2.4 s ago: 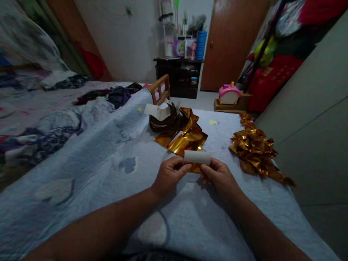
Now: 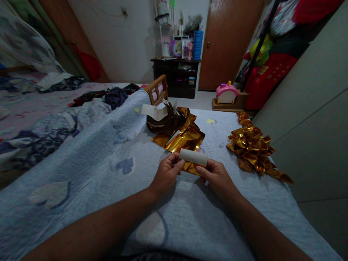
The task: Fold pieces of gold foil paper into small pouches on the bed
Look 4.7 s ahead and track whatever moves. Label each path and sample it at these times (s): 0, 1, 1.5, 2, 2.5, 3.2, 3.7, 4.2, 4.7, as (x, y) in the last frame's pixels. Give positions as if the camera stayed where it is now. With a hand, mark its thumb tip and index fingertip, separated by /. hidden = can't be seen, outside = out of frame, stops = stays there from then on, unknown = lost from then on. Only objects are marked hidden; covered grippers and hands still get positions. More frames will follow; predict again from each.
small gold foil sheet with white backing: (192, 162) (192, 163) (192, 164) (191, 163) (191, 163) (191, 164) (192, 167) (192, 171) (195, 173)
left hand: (186, 160)/(187, 160) (190, 167)/(191, 165) (192, 167)/(192, 164) (190, 163)/(191, 162) (189, 164)/(191, 163) (191, 164)/(192, 162) (188, 168)/(188, 162) (185, 171)/(188, 162) (190, 181)/(192, 182)
right hand: (195, 167)/(191, 165) (197, 165)/(194, 163) (196, 166)/(193, 164) (196, 168)/(192, 163) (195, 168)/(192, 165) (195, 167)/(192, 164) (198, 169)/(195, 171) (201, 171)/(201, 171) (203, 170)/(201, 166)

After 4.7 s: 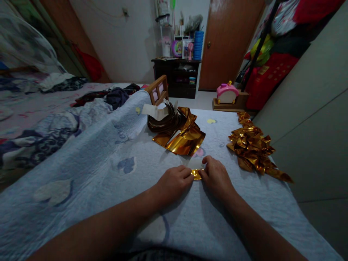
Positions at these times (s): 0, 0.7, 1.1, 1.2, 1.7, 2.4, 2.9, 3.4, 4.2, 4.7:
small gold foil sheet with white backing: (195, 172) (189, 172) (188, 172) (188, 172) (191, 173) (195, 173) (192, 172) (192, 172) (190, 168) (193, 171)
left hand: (191, 180)/(193, 181) (186, 190)/(193, 181) (181, 188)/(188, 182) (181, 188)/(188, 181) (179, 187)/(187, 182) (189, 187)/(190, 179) (189, 177)/(190, 177) (187, 173)/(187, 176) (185, 179)/(194, 174) (190, 175)/(191, 175)
right hand: (204, 169)/(201, 165) (195, 172)/(192, 174) (189, 174)/(192, 173) (189, 174)/(191, 172) (200, 176)/(195, 157) (204, 179)/(199, 170) (202, 174)/(198, 176) (204, 171)/(199, 174) (188, 174)/(189, 176) (201, 170)/(193, 169)

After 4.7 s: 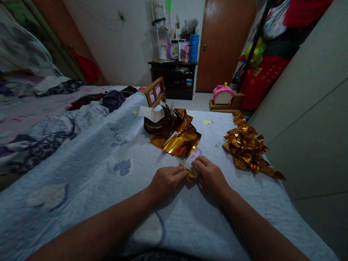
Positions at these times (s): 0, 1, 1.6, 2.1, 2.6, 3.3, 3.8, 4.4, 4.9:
small gold foil sheet with white backing: (190, 171) (191, 179) (189, 176) stops
right hand: (197, 170)/(190, 169) (201, 175)/(197, 178) (193, 189)/(194, 184) (192, 180)/(193, 185) (194, 178)/(195, 182) (193, 176)/(196, 182) (194, 176)/(195, 181) (194, 176)/(195, 180) (193, 176)/(194, 178)

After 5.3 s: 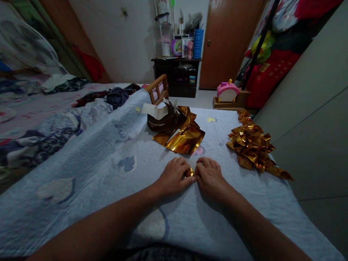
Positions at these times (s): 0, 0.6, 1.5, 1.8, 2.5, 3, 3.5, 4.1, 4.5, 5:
small gold foil sheet with white backing: (192, 173) (193, 173) (194, 172) (193, 170) (194, 163) (197, 173) (195, 176) stops
left hand: (192, 178)/(189, 178) (192, 178)/(189, 177) (190, 178)/(190, 168) (191, 179)/(193, 159) (192, 174)/(189, 151) (194, 173)/(192, 154) (190, 169)/(190, 154) (189, 167)/(191, 166) (191, 168)/(192, 168) (191, 170)/(191, 170)
right hand: (197, 173)/(195, 174) (196, 175)/(197, 174) (203, 178)/(199, 167) (198, 179)/(196, 156) (193, 173)/(190, 164) (195, 168)/(196, 157) (195, 168)/(194, 170) (199, 166)/(198, 165) (199, 166)/(198, 167) (198, 166)/(195, 169)

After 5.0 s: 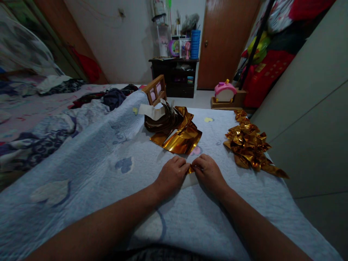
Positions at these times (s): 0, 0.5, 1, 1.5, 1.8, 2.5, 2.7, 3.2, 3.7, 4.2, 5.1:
right hand: (196, 166)/(192, 169) (194, 168)/(190, 170) (194, 170)/(191, 173) (193, 170)/(191, 174) (191, 170)/(192, 175) (195, 172)/(191, 176) (200, 171)/(193, 175) (201, 174)/(194, 176) (206, 177)/(196, 178) (201, 167)/(199, 173) (191, 170)/(192, 175)

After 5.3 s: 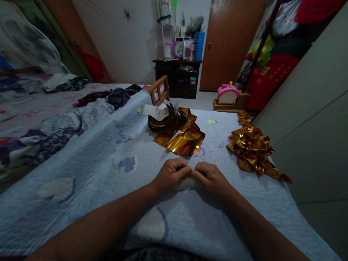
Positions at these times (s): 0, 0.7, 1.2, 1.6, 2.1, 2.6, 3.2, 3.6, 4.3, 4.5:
left hand: (191, 169)/(190, 177) (191, 166)/(190, 172) (189, 164)/(186, 167) (187, 163)/(186, 167) (186, 164)/(187, 166) (185, 179)/(185, 178) (185, 182)/(185, 182) stops
right hand: (192, 172)/(196, 181) (195, 171)/(201, 180) (198, 174)/(198, 170) (205, 177)/(195, 171) (195, 179)/(188, 181) (192, 185)/(188, 186) (191, 181)/(186, 184) (189, 183)/(187, 186) (189, 180)/(189, 183) (188, 179)/(188, 182)

